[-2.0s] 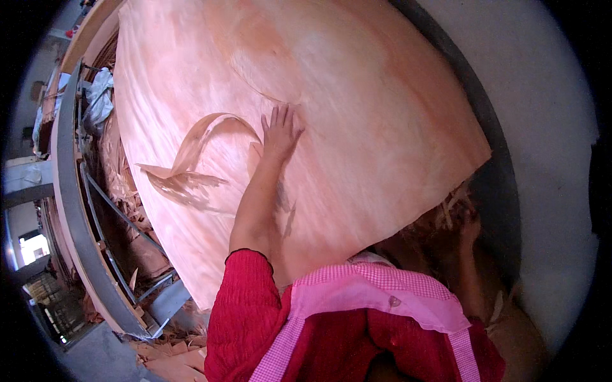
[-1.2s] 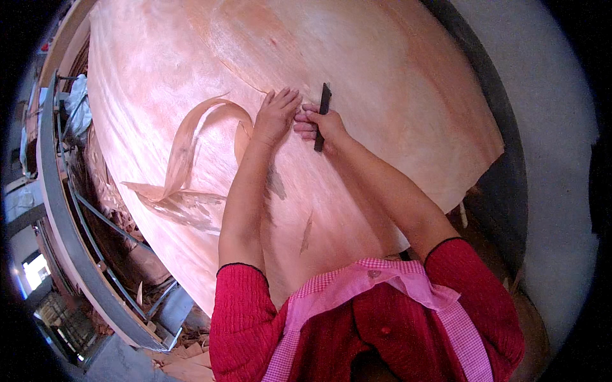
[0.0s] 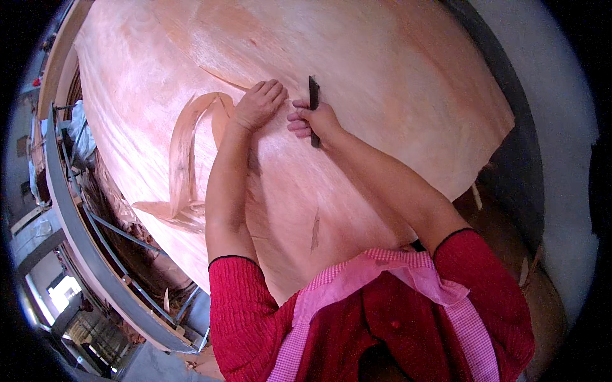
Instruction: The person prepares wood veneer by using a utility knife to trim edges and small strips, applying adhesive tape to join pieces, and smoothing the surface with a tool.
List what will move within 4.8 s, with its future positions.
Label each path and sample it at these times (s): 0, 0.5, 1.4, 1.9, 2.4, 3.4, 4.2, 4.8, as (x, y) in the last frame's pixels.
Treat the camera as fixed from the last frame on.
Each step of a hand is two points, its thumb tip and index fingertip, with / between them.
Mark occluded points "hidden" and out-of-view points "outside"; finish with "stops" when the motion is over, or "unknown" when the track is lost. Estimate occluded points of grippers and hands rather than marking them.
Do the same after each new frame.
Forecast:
black utility knife: (314, 111) (313, 110) (315, 103) (317, 101) (319, 95) (315, 99) (311, 90) (295, 84)
leaf-shaped veneer piece with ragged end: (225, 129) (225, 129) (225, 129) (225, 129) (225, 129) (225, 129) (225, 129) (241, 129)
long curved veneer strip: (184, 140) (184, 140) (184, 140) (184, 140) (184, 140) (184, 140) (184, 140) (180, 152)
left hand: (279, 102)/(284, 90) (279, 98)/(285, 84) (291, 126)/(287, 107) (273, 113)/(265, 104) (271, 98)/(252, 95) (268, 101)/(268, 94) (275, 98)/(272, 94) (226, 85)/(222, 80)
right hand: (300, 110)/(295, 105) (299, 109)/(295, 104) (304, 111)/(300, 109) (306, 103)/(303, 103) (303, 98)/(301, 98) (304, 103)/(300, 101) (300, 101)/(298, 100) (284, 98)/(281, 91)

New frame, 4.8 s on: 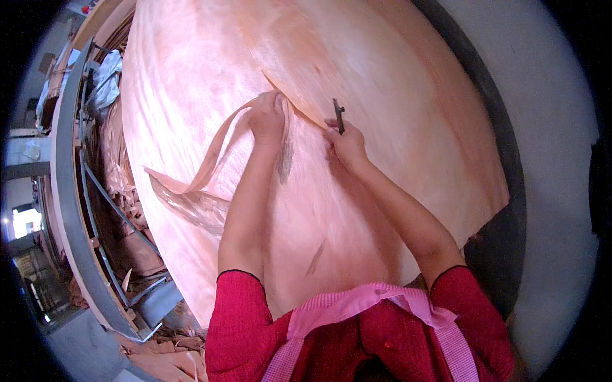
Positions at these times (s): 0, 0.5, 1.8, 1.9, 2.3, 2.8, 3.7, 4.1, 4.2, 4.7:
black utility knife: (340, 122) (307, 87) (273, 69) (271, 70) (277, 63) (286, 53) (293, 65) (293, 70) (295, 69) (470, 154)
leaf-shaped veneer piece with ragged end: (284, 143) (314, 204) stops
long curved veneer strip: (218, 141) (249, 170) (239, 190) (239, 190) (239, 190) (239, 190) (239, 190) (239, 190) (239, 190) (245, 191)
pointed ragged veneer strip: (191, 202) (191, 202) (191, 202) (191, 202) (191, 202) (191, 202) (191, 202) (191, 202) (191, 202) (184, 213)
left hand: (281, 99)/(278, 93) (273, 139)/(263, 145) (265, 85)/(260, 78) (266, 84)/(262, 77) (266, 85)/(261, 78) (265, 86)/(262, 79) (267, 88)/(271, 73) (270, 87)/(271, 76) (270, 88)/(271, 76) (253, 211)/(245, 178)
right hand: (327, 131)/(326, 124) (298, 100)/(300, 93) (270, 81)/(284, 77) (272, 79)/(285, 75) (269, 76)/(287, 73) (284, 65)/(288, 66) (286, 76)/(287, 73) (288, 82)/(288, 79) (289, 82)/(289, 79) (463, 158)/(468, 149)

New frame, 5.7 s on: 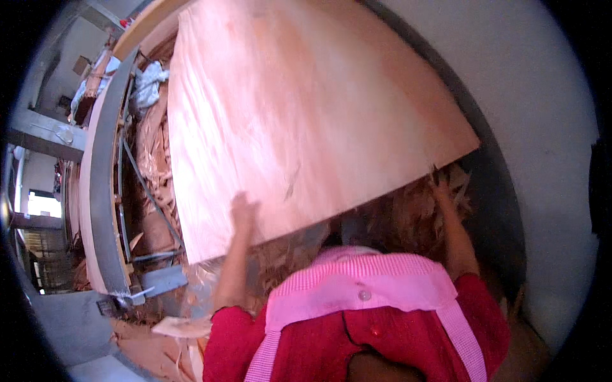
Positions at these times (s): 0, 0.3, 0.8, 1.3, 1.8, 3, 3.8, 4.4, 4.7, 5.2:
black utility knife: (436, 178) (455, 185) (495, 202) (212, 220) (138, 251) (145, 278) (312, 296) (374, 219) (393, 160) (421, 128)
large wood veneer sheet: (301, 105) (301, 105) (301, 105) (301, 105) (301, 105) (301, 105) (260, 127) (267, 122) (291, 106) (312, 97)
long thin bamboo stick: hidden (462, 184) (384, 43) (137, 163) (114, 229) (101, 249) stops
white paper tape strip: hidden hidden hidden hidden hidden (141, 284) (290, 293) (354, 223) (374, 168) (404, 143)
left hand: (255, 208)/(241, 199) (276, 200)/(277, 198) (233, 297)/(230, 296) (211, 316)/(212, 315) (150, 308)/(149, 306) (138, 288)/(137, 282) (206, 246)/(202, 248) (194, 244)/(193, 245) (224, 172)/(224, 169) (291, 127)/(275, 124)
right hand: (429, 180)/(439, 175) (473, 208)/(480, 209) (486, 201)/(493, 203) (201, 216)/(205, 217) (134, 252)/(137, 255) (145, 286)/(146, 283) (301, 291)/(302, 288) (358, 216)/(359, 213) (377, 168)/(374, 166) (409, 139)/(408, 136)

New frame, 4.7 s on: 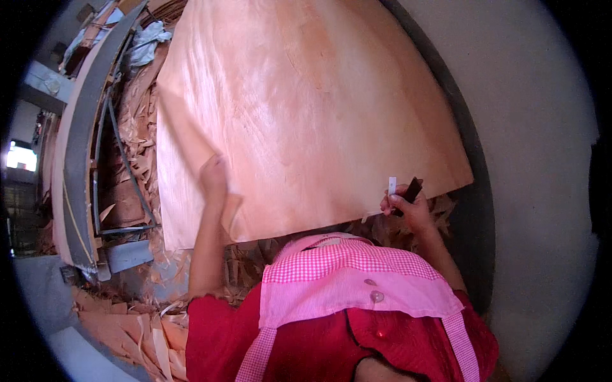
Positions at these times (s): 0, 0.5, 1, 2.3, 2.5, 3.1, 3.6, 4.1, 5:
black utility knife: (408, 196) (439, 168) (471, 152) (388, 93) (380, 85) (359, 75) (407, 67) (348, 51) (342, 57)
large wood veneer sheet: (306, 105) (325, 102) (345, 99) (361, 70) (363, 72) stops
white paper tape strip: (388, 199) (420, 180) (453, 163) (375, 92) (370, 92) (351, 88) (398, 78) (346, 63) (343, 69)
left hand: (220, 163)/(221, 159) (303, 129)/(286, 121) (317, 115)/(299, 95) (334, 67)/(325, 53) (332, 69)/(325, 56) (338, 74)/(336, 56) (338, 76)/(335, 63) (342, 81)/(334, 68) (350, 81)/(344, 68)
right hand: (391, 199)/(388, 196) (426, 177)/(425, 173) (456, 159)/(456, 157) (377, 91)/(377, 93) (368, 82)/(367, 83) (350, 69)/(351, 69) (396, 65)/(396, 66) (349, 62)/(353, 63) (346, 66)/(351, 67)

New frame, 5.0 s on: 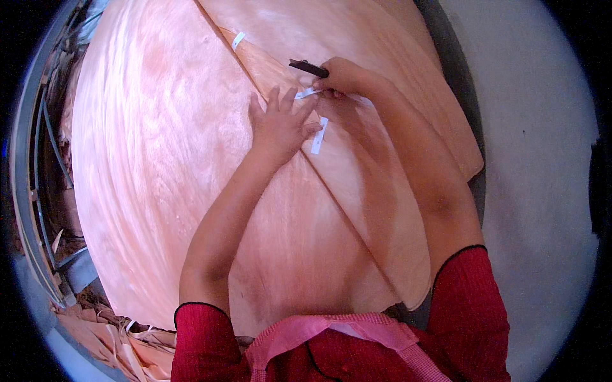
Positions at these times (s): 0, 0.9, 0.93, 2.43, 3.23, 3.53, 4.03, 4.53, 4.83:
black utility knife: (312, 69) (313, 72) (313, 71) (316, 75) (472, 181) (465, 165) (424, 289) (409, 337) (380, 344)
large wood veneer sheet: (352, 107) (352, 107) (352, 107) (352, 107) (337, 112) (339, 123) (390, 157) (290, 187) (264, 183)
white paper tape strip: (311, 93) (313, 92) (313, 92) (389, 94) (458, 188) (449, 169) (404, 296) (393, 339) (365, 343)
left hand: (316, 125)/(311, 97) (321, 124)/(312, 98) (321, 124)/(312, 98) (316, 118)/(304, 90) (298, 137)/(293, 111) (284, 142)/(282, 121) (396, 172)/(431, 163) (178, 303)/(178, 302) (180, 311)/(181, 307)
right hand: (315, 87)/(325, 88) (316, 87)/(325, 86) (316, 87)/(325, 86) (328, 89)/(333, 85) (469, 168)/(465, 170) (466, 156)/(463, 158) (414, 303)/(415, 284) (400, 337)/(397, 327) (374, 342)/(372, 335)

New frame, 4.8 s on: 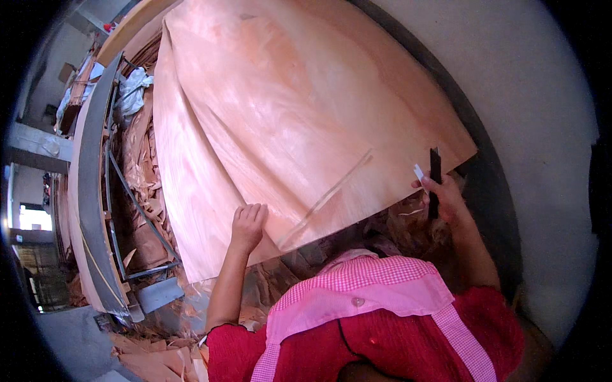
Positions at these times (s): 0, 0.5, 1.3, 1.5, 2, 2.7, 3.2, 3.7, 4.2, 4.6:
black utility knife: (434, 183) (424, 197) (428, 199) (419, 198) (388, 185) (383, 187) (388, 190) (400, 193) (400, 197) (421, 200)
large wood veneer sheet: (311, 115) (298, 114) (300, 122) (303, 127) stops
white paper tape strip: (422, 187) (412, 205) (418, 205) (411, 208) (379, 195) (371, 195) (373, 198) (380, 201) (381, 204) (403, 212)
left hand: (261, 219)/(263, 211) (338, 179)/(332, 156) (182, 258)/(172, 264) (262, 164)/(258, 154) (284, 98)/(287, 91) (286, 94)/(286, 93) (273, 95)/(277, 92) (298, 116)/(292, 102) (298, 117)/(290, 102) (293, 111)/(286, 96)
right hand: (425, 178)/(422, 177) (417, 194)/(414, 195) (417, 199)/(415, 196) (412, 202)/(408, 198) (379, 188)/(378, 189) (372, 189)/(370, 189) (379, 196)/(376, 196) (390, 200)/(391, 200) (391, 202)/(391, 204) (412, 208)/(413, 206)

